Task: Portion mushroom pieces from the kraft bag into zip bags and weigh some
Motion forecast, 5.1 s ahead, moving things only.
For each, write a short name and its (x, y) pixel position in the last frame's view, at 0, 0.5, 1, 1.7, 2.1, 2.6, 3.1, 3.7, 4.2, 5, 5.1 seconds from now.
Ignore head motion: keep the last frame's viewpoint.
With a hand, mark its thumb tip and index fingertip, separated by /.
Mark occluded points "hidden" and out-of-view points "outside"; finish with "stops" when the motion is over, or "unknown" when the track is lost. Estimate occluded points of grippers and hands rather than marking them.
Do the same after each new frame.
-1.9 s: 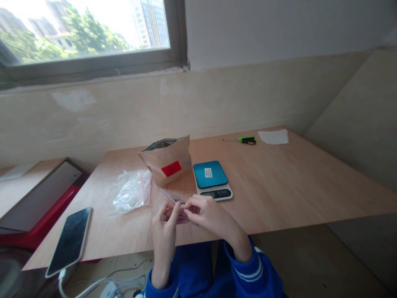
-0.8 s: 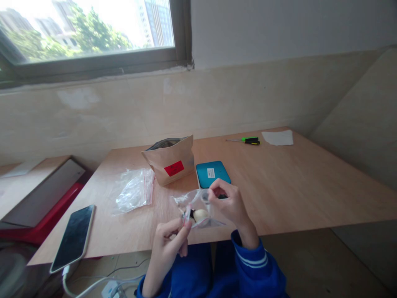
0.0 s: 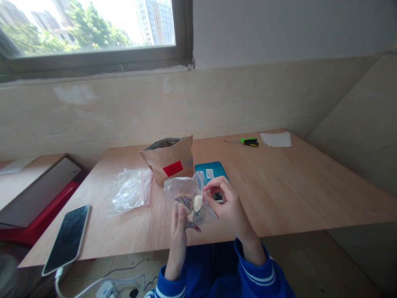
clear zip bag with red seal: (187, 200) (181, 199) (170, 199) (169, 197) (167, 195) (166, 196) (169, 198) (166, 198) (169, 197) (167, 198) (165, 196)
rounded pale mushroom pieces: (197, 204) (195, 204) (179, 146) hidden hidden hidden hidden hidden hidden hidden hidden
tan and dark mushroom pieces: hidden hidden hidden hidden hidden (169, 199) (176, 151) (165, 144) (166, 145) hidden hidden
left hand: (181, 207)/(187, 204) (175, 204)/(182, 206) (156, 204)/(171, 203) (154, 204)/(170, 201) (162, 205)/(170, 203) (168, 205)/(169, 203) (158, 204)/(167, 196) (154, 203)/(165, 195) (154, 203)/(167, 195) (149, 206)/(163, 193) (150, 206)/(163, 194)
right hand: (204, 191)/(205, 190) (193, 206)/(190, 200) (181, 135)/(184, 135) (173, 176)/(168, 179) (166, 194)/(165, 194) (171, 202)/(169, 197) (175, 151)/(177, 141) (169, 141)/(163, 136) (166, 142)/(166, 145) (169, 182)/(166, 186) (167, 194)/(167, 196)

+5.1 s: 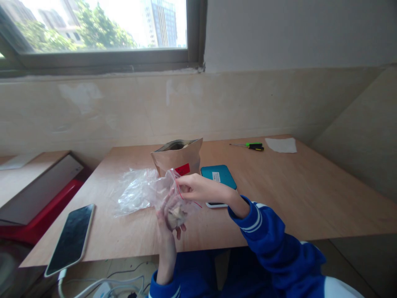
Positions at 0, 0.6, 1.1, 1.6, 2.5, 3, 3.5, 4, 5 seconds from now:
clear zip bag with red seal: (172, 199) (171, 201) (166, 204) (141, 198) (137, 186) (141, 186) (139, 187) (143, 189) (143, 189)
cream and brown mushroom pieces: (176, 216) (171, 212) (180, 137) (178, 143) (177, 146) (179, 146) (180, 147) stops
left hand: (158, 208)/(170, 196) (155, 208)/(162, 193) (145, 209)/(158, 198) (121, 210)/(136, 202) (119, 184)/(124, 183) (141, 182)/(138, 172) (152, 193)/(148, 184) (143, 187)/(144, 183) (244, 243)/(250, 254)
right hand: (177, 197)/(177, 198) (180, 211)/(178, 209) (186, 140)/(183, 138) (180, 143)/(176, 139) (180, 135)/(184, 146) (180, 140)/(180, 149) (175, 139)/(175, 149) (259, 160)/(241, 161) (252, 189)/(243, 194)

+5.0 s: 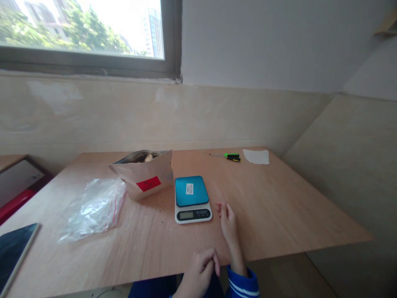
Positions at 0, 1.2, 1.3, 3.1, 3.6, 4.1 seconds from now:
left hand: (211, 263)/(215, 275) (214, 265)/(215, 276) (214, 266)/(216, 276) (217, 276)/(219, 290) (213, 276)/(217, 284) (215, 276)/(219, 286)
right hand: (224, 202)/(217, 206) (201, 212)/(200, 218) (201, 212)/(200, 217) (214, 214)/(206, 218) (146, 151)/(139, 158) (152, 161)/(148, 162)

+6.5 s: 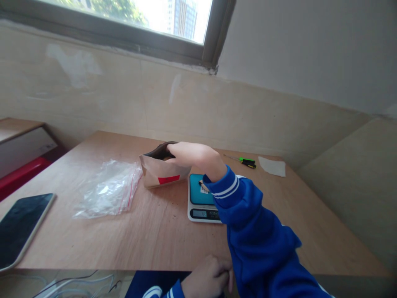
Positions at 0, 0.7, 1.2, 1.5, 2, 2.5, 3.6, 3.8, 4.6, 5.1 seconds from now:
curled brown mushroom pieces: hidden hidden (166, 162) (165, 155) (194, 135) (200, 192) (197, 189) stops
right hand: (165, 162)/(166, 160) (165, 162)/(158, 160) (167, 173)/(159, 166) (165, 162)/(157, 161) (192, 138)/(197, 132) (200, 189)/(201, 189) (174, 156)/(163, 162) (173, 168)/(162, 165) (172, 172)/(169, 169) (172, 169)/(168, 168)

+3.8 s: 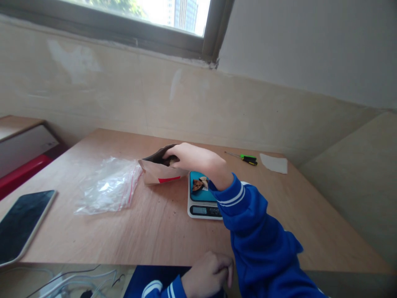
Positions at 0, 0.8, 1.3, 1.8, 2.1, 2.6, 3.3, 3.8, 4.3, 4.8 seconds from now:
kraft pouch with red label: (164, 170) (165, 171) (165, 170) (165, 170) (167, 167) (167, 170) (170, 173) (173, 177) (172, 178) (170, 180)
left hand: (221, 276)/(225, 288) (221, 276)/(225, 287) (221, 276)/(225, 287) (221, 275)/(226, 288) (221, 275)/(226, 287) (221, 274)/(226, 287) (159, 187)/(147, 171) (165, 198)/(164, 185) (163, 199)/(160, 186) (161, 199)/(158, 187)
right hand: (172, 164)/(161, 162) (172, 169)/(168, 166) (171, 165)/(167, 165) (179, 157)/(172, 161) (173, 151)/(163, 154) (167, 153)/(158, 159) (191, 172)/(184, 173) unknown

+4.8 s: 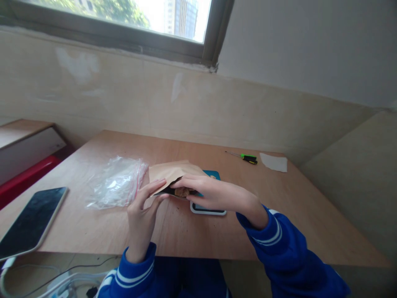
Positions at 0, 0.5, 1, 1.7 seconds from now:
dark-edged mushroom slice: (182, 192) (197, 187) (213, 181) (216, 190)
left hand: (166, 194)/(163, 183) (166, 193)/(164, 183) (161, 190)/(159, 182) (158, 185)/(154, 179)
right hand: (185, 195)/(168, 192) (191, 193)/(182, 195) (225, 187)/(215, 186) (221, 196)/(218, 194)

